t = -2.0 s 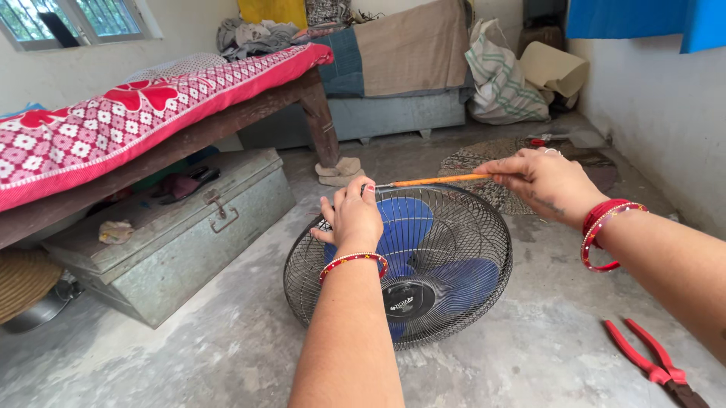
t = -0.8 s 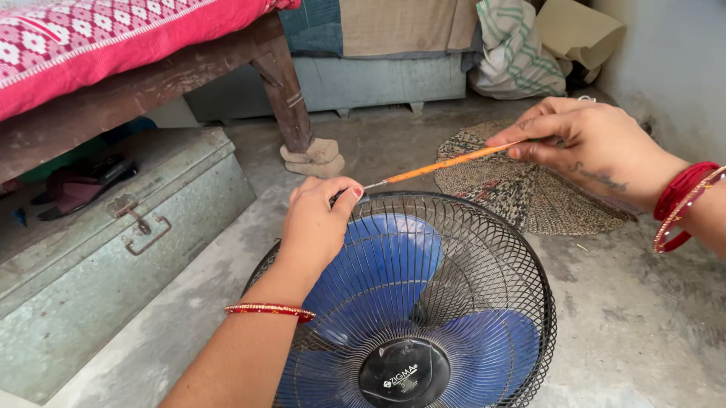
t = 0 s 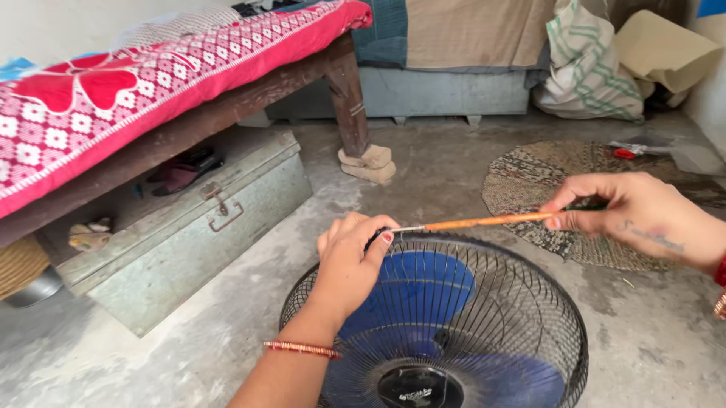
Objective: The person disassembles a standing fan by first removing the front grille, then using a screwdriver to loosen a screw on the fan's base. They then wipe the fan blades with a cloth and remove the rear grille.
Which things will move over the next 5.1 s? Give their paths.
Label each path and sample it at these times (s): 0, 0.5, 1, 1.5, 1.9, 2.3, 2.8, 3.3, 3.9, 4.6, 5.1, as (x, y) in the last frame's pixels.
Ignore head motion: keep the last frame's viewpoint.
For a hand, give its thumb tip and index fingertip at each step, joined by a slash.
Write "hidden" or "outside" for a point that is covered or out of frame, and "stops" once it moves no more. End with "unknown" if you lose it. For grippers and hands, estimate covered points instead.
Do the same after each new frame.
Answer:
black caged fan with blue blades: (434, 340) (440, 349) (462, 352) (467, 346) (448, 348) (425, 355) (404, 366) (377, 360) (388, 381) (405, 386) (411, 388)
long orange screwdriver with green handle: (522, 218) (534, 253) (554, 252) (552, 258) (530, 260) (487, 276) (439, 280) (418, 295) (424, 313) (455, 311) (450, 303)
left hand: (388, 238)/(396, 231) (381, 245)/(396, 238) (398, 239)/(415, 235) (404, 232)/(416, 230) (379, 232)/(394, 228) (328, 244)/(343, 237) (294, 269)/(308, 256) (272, 280)/(286, 266) (252, 307)/(277, 294) (279, 295)/(304, 283) (289, 293)/(313, 283)
right hand: (549, 228)/(544, 222) (562, 268)/(546, 255) (591, 265)/(575, 256) (588, 269)/(575, 265) (561, 268)/(549, 273) (505, 290)/(495, 274) (464, 299)/(450, 271) (436, 313)/(425, 283) (448, 332)/(429, 295) (488, 327)/(459, 302) (479, 329)/(442, 289)

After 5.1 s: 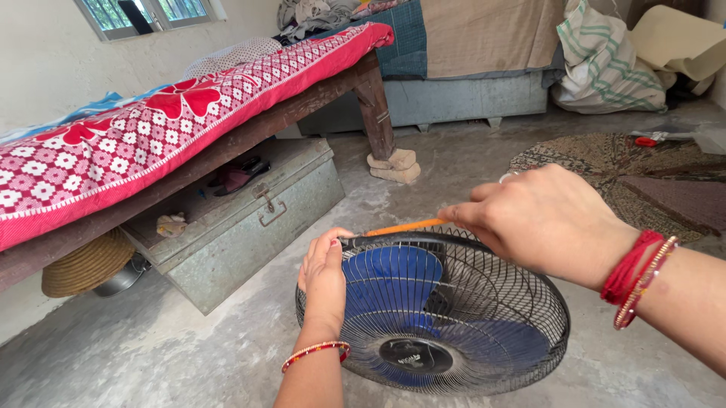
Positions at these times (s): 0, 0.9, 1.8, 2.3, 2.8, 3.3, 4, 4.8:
black caged fan with blue blades: (431, 312) (426, 304) (416, 297) (420, 299) (429, 303) (431, 303) (431, 302) (445, 309)
long orange screwdriver with green handle: (447, 220) (451, 224) (446, 225) (454, 217) (475, 198) (476, 209) (481, 215) (502, 226)
left hand: (334, 242)/(351, 236) (345, 227)/(352, 226) (336, 226)/(343, 225) (340, 214)/(347, 214) (356, 210)/(364, 211) (359, 213)/(368, 212) (354, 217)/(368, 213) (368, 213)/(385, 212)
right hand: (466, 231)/(443, 214) (471, 228)/(457, 216) (453, 231)/(459, 228) (460, 237)/(459, 217) (485, 207)/(493, 194) (503, 225)/(476, 196) (512, 229)/(482, 201) (522, 237)/(514, 222)

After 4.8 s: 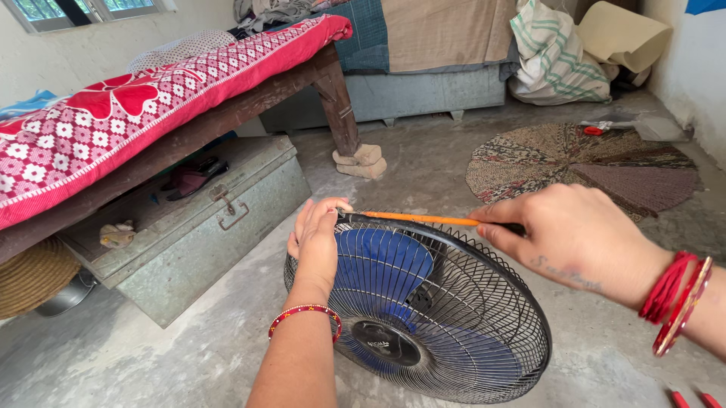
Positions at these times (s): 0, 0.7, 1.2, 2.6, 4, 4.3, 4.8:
black caged fan with blue blades: (415, 308) (410, 313) (407, 307) (402, 297) stops
long orange screwdriver with green handle: (465, 222) (444, 239) (439, 239) (447, 187) (458, 197) (452, 196) (451, 204)
left hand: (334, 214)/(352, 213) (312, 221)/(335, 221) (316, 224)/(337, 221) (327, 216)/(339, 211) (336, 216)/(346, 213) stops
right hand: (485, 233)/(478, 218) (460, 253)/(452, 234) (465, 257)/(450, 232) (460, 197)/(453, 181) (468, 205)/(451, 188) (463, 204)/(464, 194) (454, 208)/(459, 202)

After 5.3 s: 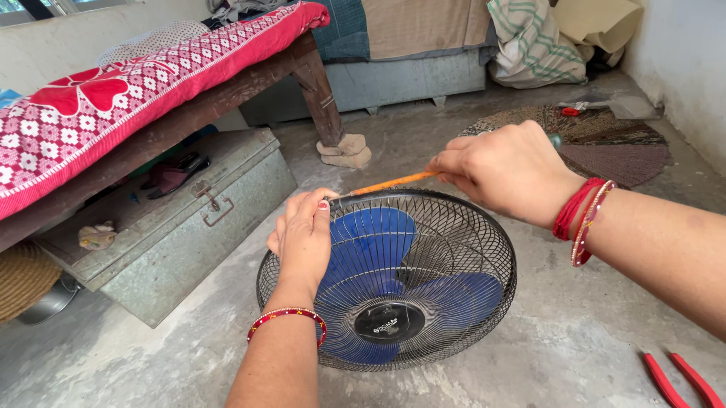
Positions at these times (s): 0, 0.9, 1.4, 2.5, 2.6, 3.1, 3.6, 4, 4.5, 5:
long orange screwdriver with green handle: (437, 172) (447, 184) (449, 180) (438, 173) (440, 172) (431, 163) (435, 172) (437, 155) (453, 156) (442, 171)
left hand: (324, 207)/(335, 198) (330, 206)/(340, 199) (334, 206)/(344, 197) (316, 219)/(319, 204) (306, 222)/(311, 200) (301, 220)/(304, 208) (298, 218)/(301, 197) (318, 217)/(315, 202) (322, 215)/(326, 201) (323, 214)/(322, 203)
right hand: (443, 183)/(436, 172) (423, 194)/(422, 184) (428, 191)/(426, 181) (459, 171)/(466, 180) (462, 169)/(462, 175) (452, 165)/(451, 157) (455, 170)/(461, 164) (463, 155)/(458, 141) (469, 165)/(459, 145) (462, 179)/(439, 161)

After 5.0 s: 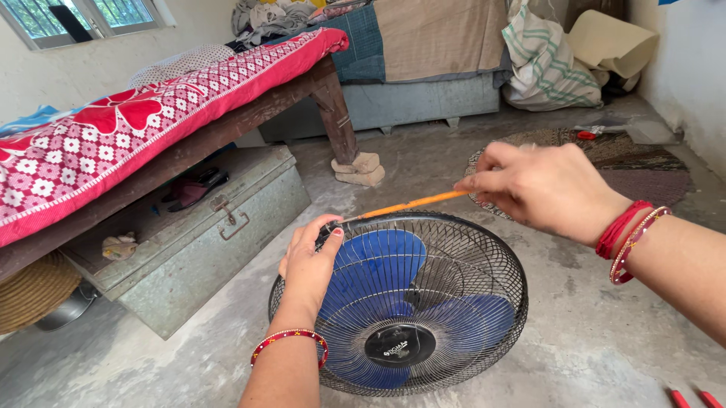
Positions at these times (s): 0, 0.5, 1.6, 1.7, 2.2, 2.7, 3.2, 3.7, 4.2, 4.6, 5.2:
long orange screwdriver with green handle: (458, 194) (454, 185) (441, 187) (441, 188) (446, 187) (449, 192) (452, 189) (454, 184) (457, 191) (467, 195) (471, 191)
left hand: (340, 232)/(339, 222) (341, 230)/(339, 219) (340, 232)/(340, 220) (341, 231)/(342, 220) (343, 232)/(343, 219) (345, 233)/(345, 221) (347, 232)/(346, 220) (349, 233)/(349, 219) (353, 232)/(352, 218) (355, 230)/(353, 217) (362, 229)/(361, 217)
right hand: (478, 202)/(455, 185) (466, 189)/(459, 178) (447, 192)/(440, 181) (451, 192)/(441, 182) (434, 196)/(430, 186) (437, 206)/(435, 192) (426, 204)/(418, 193) (409, 204)/(411, 198) (405, 210)/(402, 202) (405, 219)/(397, 205) (402, 217)/(404, 204)

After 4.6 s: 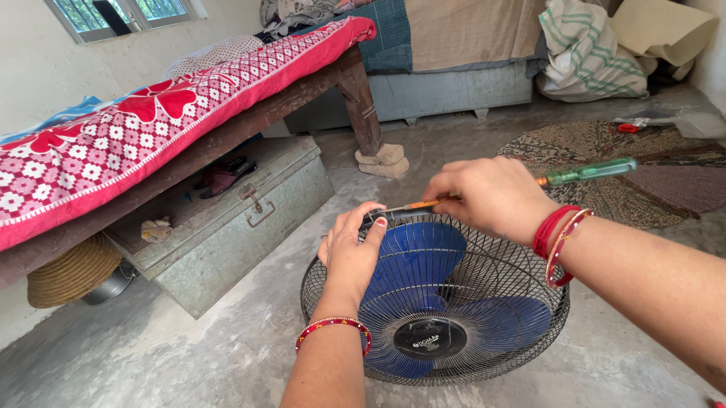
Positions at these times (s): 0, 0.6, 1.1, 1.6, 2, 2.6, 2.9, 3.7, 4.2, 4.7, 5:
black caged fan with blue blades: (434, 297) (439, 296) (438, 298) (435, 296) (439, 294) (435, 297) (435, 297) (435, 298) (430, 297) (424, 294) (415, 296)
long orange screwdriver with green handle: (504, 189) (507, 185) (505, 191) (505, 166) (506, 176) (509, 172) (508, 180) (500, 187) (494, 179) (479, 176) (462, 191)
left hand: (383, 222)/(382, 209) (391, 222)/(389, 209) (392, 223)/(390, 210) (389, 223)/(386, 210) (388, 223)/(386, 209) (390, 224)/(388, 212) (389, 229)/(388, 217) (392, 235)/(389, 221) (391, 226)/(393, 221) (382, 222)/(383, 218) (364, 228)/(367, 221)
right hand: (436, 212)/(428, 197) (433, 210)/(435, 197) (432, 209)/(427, 203) (426, 205)/(421, 200) (421, 206)/(420, 202) (419, 211)/(416, 205) (413, 212)/(410, 208) (412, 221)/(410, 213) (410, 219)/(409, 212) (421, 212)/(417, 199) (436, 200)/(430, 195)

